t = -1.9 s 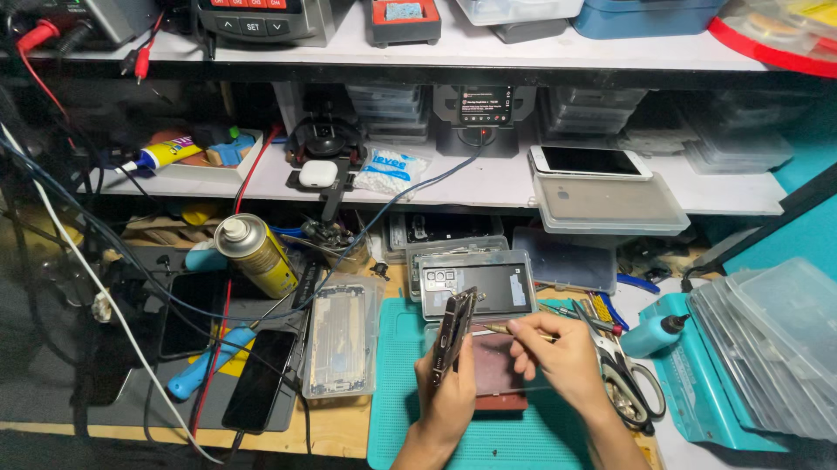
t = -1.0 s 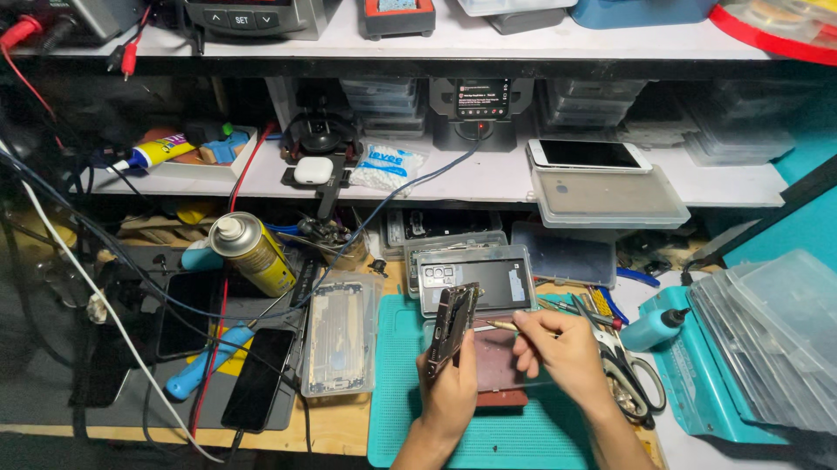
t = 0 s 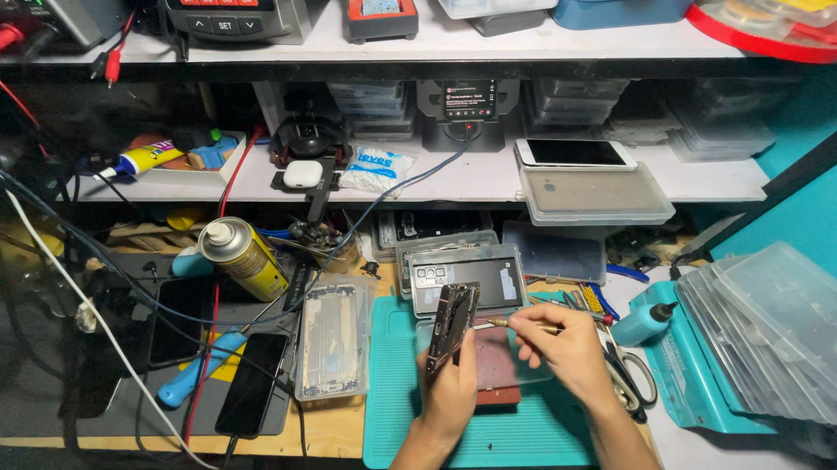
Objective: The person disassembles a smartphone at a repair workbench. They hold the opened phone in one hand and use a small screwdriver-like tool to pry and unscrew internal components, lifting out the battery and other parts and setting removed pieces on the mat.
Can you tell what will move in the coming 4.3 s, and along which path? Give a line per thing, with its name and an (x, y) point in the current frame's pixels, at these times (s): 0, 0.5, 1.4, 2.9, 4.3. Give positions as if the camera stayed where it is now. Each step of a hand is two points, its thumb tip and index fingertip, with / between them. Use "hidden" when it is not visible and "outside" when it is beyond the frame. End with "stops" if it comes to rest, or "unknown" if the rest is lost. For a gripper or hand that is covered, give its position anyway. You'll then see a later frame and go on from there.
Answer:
opened pink-framed smartphone: (451, 326) (451, 326) (450, 329) (442, 322) (368, 317)
black charging coil with metal cover plate: hidden hidden hidden (447, 316) (366, 317)
left hand: (472, 334)/(476, 337) (471, 333)/(475, 336) (470, 337)/(472, 335) (465, 334)/(467, 324) (403, 329)/(420, 314)
right hand: (517, 322)/(511, 322) (515, 324)/(511, 318) (517, 317)/(508, 319) (514, 329)/(506, 324) (498, 323)/(499, 317)

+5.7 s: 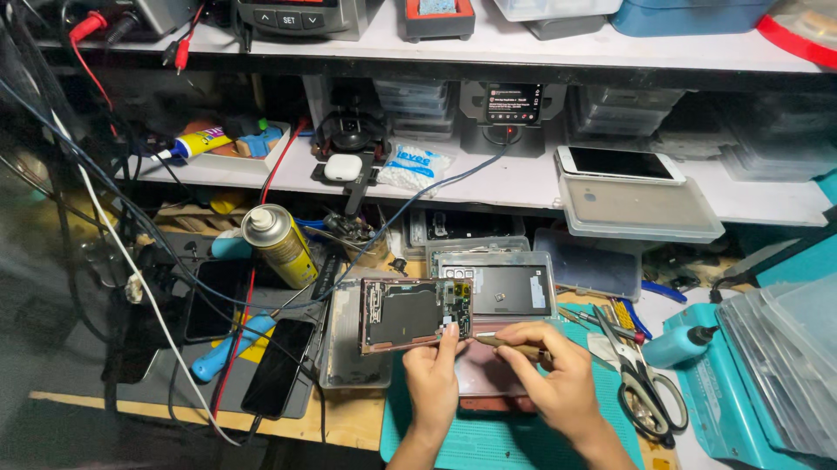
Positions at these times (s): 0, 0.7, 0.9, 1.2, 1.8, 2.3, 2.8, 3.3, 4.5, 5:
opened pink-framed smartphone: (416, 313) (487, 348) (474, 346) (469, 335) (459, 323) (436, 314) (442, 311) (431, 310) (376, 308) (373, 311)
small gold screwdriver: (514, 346) (518, 342) (520, 341) (516, 339) (531, 343) (522, 344) (533, 348) (516, 339) (536, 333) (542, 320)
black charging coil with metal cover plate: (416, 313) hidden hidden hidden (462, 321) (439, 312) (443, 310) (431, 310) (374, 308) (370, 311)
left hand: (451, 330)/(465, 334) (495, 349)/(490, 311) (472, 337)/(480, 301) (478, 329)/(471, 294) (480, 329)/(482, 318) (469, 328)/(479, 335) (475, 328)/(482, 342) (464, 329)/(474, 345) (417, 319)/(429, 342) (411, 328)/(421, 321)
right hand: (506, 352)/(508, 338) (515, 335)/(514, 359) (513, 342)/(507, 342) (518, 332)/(514, 349) (515, 341)/(511, 338) (512, 342)/(505, 337) (520, 344)/(519, 339) (513, 341)/(508, 347) (537, 338)/(519, 332) (526, 326)/(515, 320)

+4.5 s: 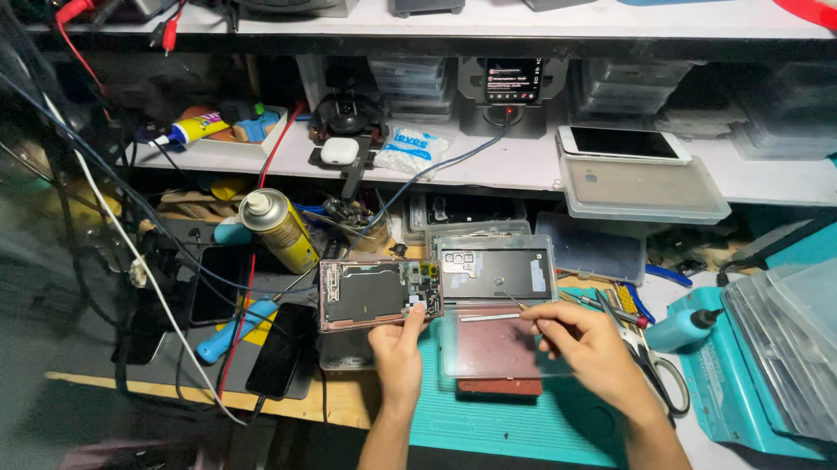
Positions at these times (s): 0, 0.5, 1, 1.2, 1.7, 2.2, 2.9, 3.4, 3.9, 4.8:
opened pink-framed smartphone: (379, 294) (375, 296) (378, 295) (402, 290) (454, 291) (441, 288) stops
small gold screwdriver: (539, 317) (545, 305) (527, 297) (608, 277) (552, 362) stops
metal tweezers: hidden hidden hidden (582, 368) (574, 367) (569, 367) (526, 316) (525, 329) (508, 326) (505, 318)
black charging coil with metal cover plate: (377, 294) (373, 296) (374, 295) (399, 290) (449, 289) (436, 286) stops
left hand: (420, 304)/(432, 326) (414, 313)/(423, 306) (414, 313)/(423, 302) (437, 311)/(448, 301) (475, 317)/(481, 301) (462, 313)/(466, 296) (462, 318)/(470, 308) (470, 326)/(477, 307) (477, 317)/(488, 325) (475, 318)/(481, 316)
right hand: (540, 323)/(522, 317) (528, 311)/(518, 305) (513, 304)/(500, 315) (591, 281)/(579, 287) (549, 348)/(553, 347) (574, 336)/(573, 329) (536, 326)/(531, 309) (522, 337)/(522, 320) stops

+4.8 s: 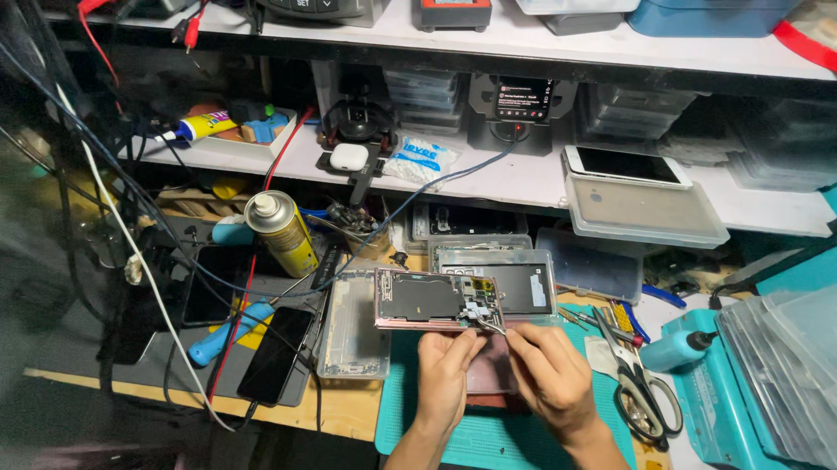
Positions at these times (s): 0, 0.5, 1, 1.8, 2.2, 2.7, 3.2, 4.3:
opened pink-framed smartphone: (437, 302) (432, 303) (389, 298) (385, 300) (397, 300) (414, 301) (416, 306) (439, 307)
metal tweezers: (501, 332) (512, 331) (554, 319) (563, 360) (575, 339) (572, 329) (580, 308) (581, 383)
black charging coil with metal cover plate: (438, 299) (434, 298) (499, 277) (490, 354) stops
left hand: (470, 330)/(476, 328) (461, 329)/(468, 326) (417, 323)/(421, 323) (410, 326)/(412, 315) (425, 326)/(435, 317) (441, 327)/(452, 319) (442, 337)/(455, 323) (469, 334)/(476, 319)
right hand: (512, 351)/(513, 333) (518, 340)/(521, 327) (569, 331)/(566, 324) (564, 368)/(560, 349) (584, 350)/(582, 334) (572, 336)/(571, 318) (582, 320)/(591, 316) (577, 345)/(586, 354)

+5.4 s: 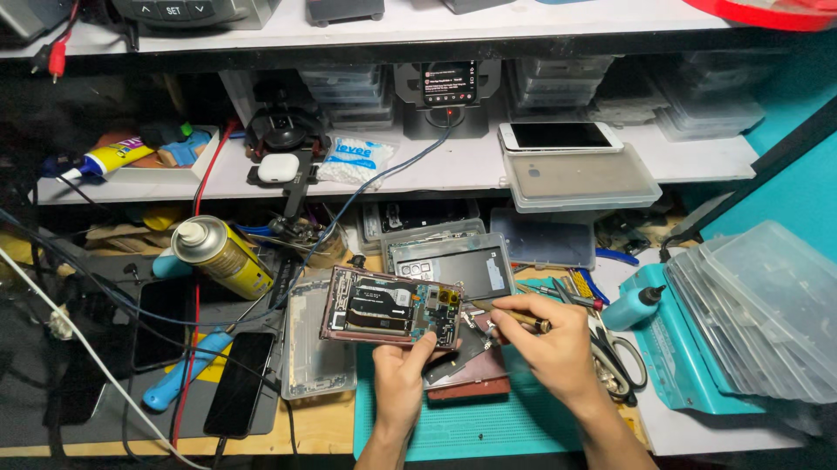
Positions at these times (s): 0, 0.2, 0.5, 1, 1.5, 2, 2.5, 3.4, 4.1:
opened pink-framed smartphone: (391, 308) (391, 309) (390, 309) (408, 325) (413, 331) (418, 325) (428, 313) (438, 294) (431, 295)
small gold screwdriver: (515, 316) (516, 316) (514, 316) (504, 307) (491, 306) (500, 304) (522, 304) (510, 296) (509, 296)
left hand: (431, 335)/(443, 328) (431, 335)/(445, 331) (430, 334)/(444, 329) (434, 343)/(442, 339) (427, 355)/(430, 331) (440, 342)/(445, 334) (448, 337)/(457, 334) (452, 323)/(462, 336) (448, 326)/(460, 332)
right hand: (498, 316)/(496, 305) (498, 315)/(496, 305) (497, 314)/(495, 306) (499, 302)/(486, 298) (492, 302)/(481, 318) (497, 297)/(489, 302) (506, 303)/(500, 297) (512, 290)/(503, 285) (510, 293)/(500, 297)

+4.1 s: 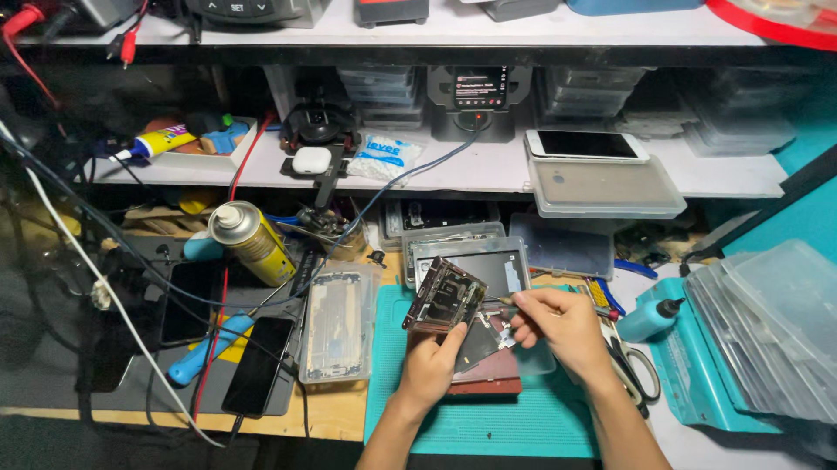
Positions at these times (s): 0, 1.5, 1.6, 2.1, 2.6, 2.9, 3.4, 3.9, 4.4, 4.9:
opened pink-framed smartphone: (445, 296) (430, 290) (431, 289) (445, 284) (444, 289) (447, 287) (443, 287) (408, 289) (387, 299) (400, 299)
small gold screwdriver: (523, 303) (516, 303) (517, 301) (527, 297) (528, 300) (531, 300) (526, 298) (553, 303) (537, 295) (547, 293)
left hand: (461, 328)/(471, 334) (449, 324)/(457, 337) (451, 322)/(459, 335) (465, 315)/(474, 316) (463, 320)/(473, 329) (465, 319)/(476, 326) (464, 318)/(472, 335) (440, 314)/(438, 342) (422, 322)/(432, 319) (431, 325)/(439, 315)
right hand: (524, 300)/(513, 303) (513, 297)/(504, 308) (514, 300)/(506, 297) (523, 300)/(518, 291) (527, 295)/(517, 294) (528, 295)/(518, 296) (526, 292)/(514, 296) (540, 310)/(533, 288) (529, 298)/(517, 300) (530, 298)/(524, 288)

